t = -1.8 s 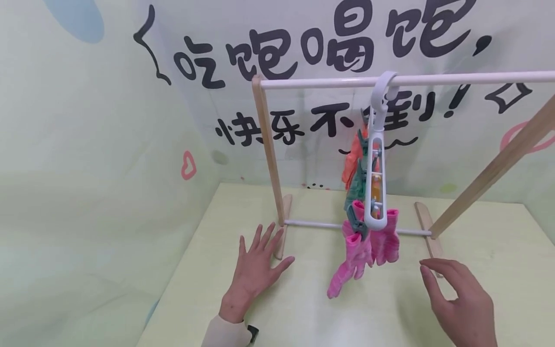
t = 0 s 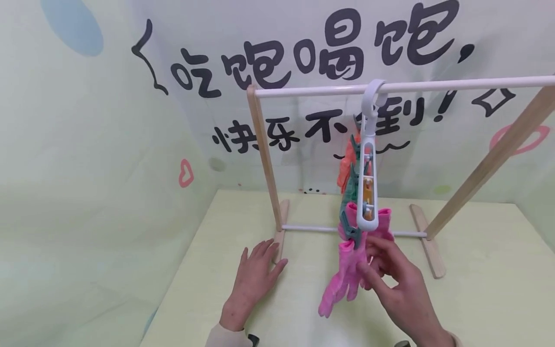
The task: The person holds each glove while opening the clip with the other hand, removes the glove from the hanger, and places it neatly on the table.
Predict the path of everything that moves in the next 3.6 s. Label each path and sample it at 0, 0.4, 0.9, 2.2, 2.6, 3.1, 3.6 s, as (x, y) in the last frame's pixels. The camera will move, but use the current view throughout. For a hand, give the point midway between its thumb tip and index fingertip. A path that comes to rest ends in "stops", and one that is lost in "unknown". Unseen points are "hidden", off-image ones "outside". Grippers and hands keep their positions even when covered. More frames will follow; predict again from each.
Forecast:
pink glove: (347, 275) (352, 276) (353, 273) (355, 278) (356, 279) (360, 277) (378, 279)
left hand: (274, 252) (276, 249) (290, 230) (351, 224) (351, 219) (348, 220) (345, 219)
right hand: (351, 254) (355, 263) (354, 264) (354, 262) (355, 264) (357, 266) (376, 273)

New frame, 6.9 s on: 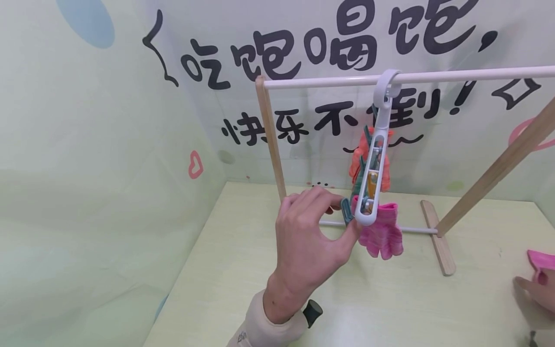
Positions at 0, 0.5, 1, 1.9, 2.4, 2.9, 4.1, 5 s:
pink glove: (382, 231) (382, 231) (382, 231) (382, 231) (366, 243) (371, 243) (369, 246) (389, 254)

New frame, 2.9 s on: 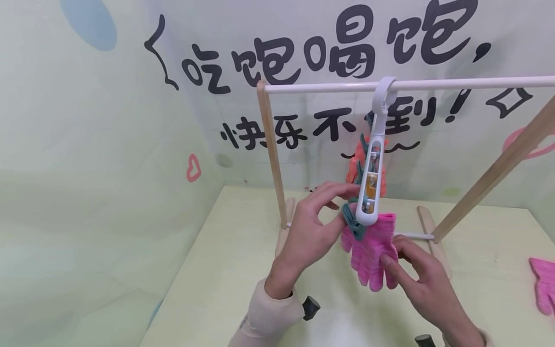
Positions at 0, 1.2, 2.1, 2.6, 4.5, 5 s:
pink glove: (373, 249) (371, 252) (391, 260) (428, 250) hidden (475, 276)
right hand: (373, 258) (373, 258) (394, 258) (436, 248) unknown

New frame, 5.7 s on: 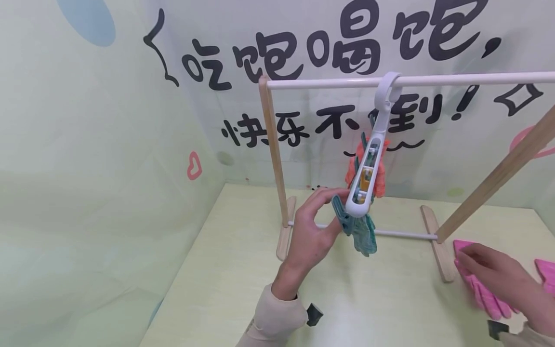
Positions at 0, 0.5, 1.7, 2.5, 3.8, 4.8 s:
left hand: (341, 202) (337, 200) (335, 194) (343, 165) (354, 159) (357, 157)
right hand: (447, 254) (382, 233) (351, 223) (350, 223) (354, 226) (358, 224)

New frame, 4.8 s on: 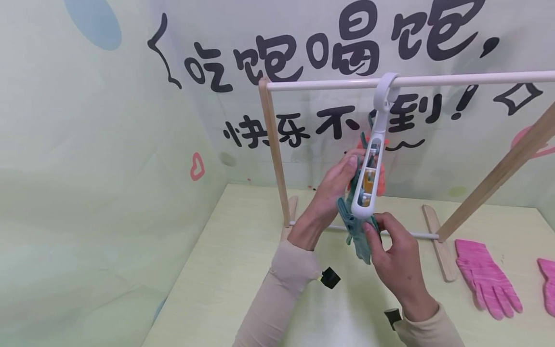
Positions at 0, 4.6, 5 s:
green glove: (363, 240) (415, 283) (407, 276)
left hand: (357, 158) (334, 171) (337, 167)
right hand: (358, 224) (400, 257) (392, 239)

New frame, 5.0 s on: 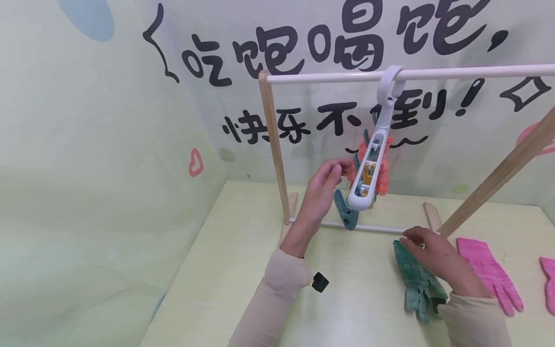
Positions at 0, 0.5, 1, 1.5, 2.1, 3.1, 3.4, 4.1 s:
green glove: hidden hidden hidden hidden (375, 181) (369, 202) (368, 202) (362, 210)
left hand: (338, 165) (336, 166) (336, 165) (335, 164) (334, 166) (348, 154) (353, 153) (352, 150)
right hand: (393, 238) (381, 215) (373, 195) (367, 174) (366, 166) (362, 175) (360, 176) (359, 180)

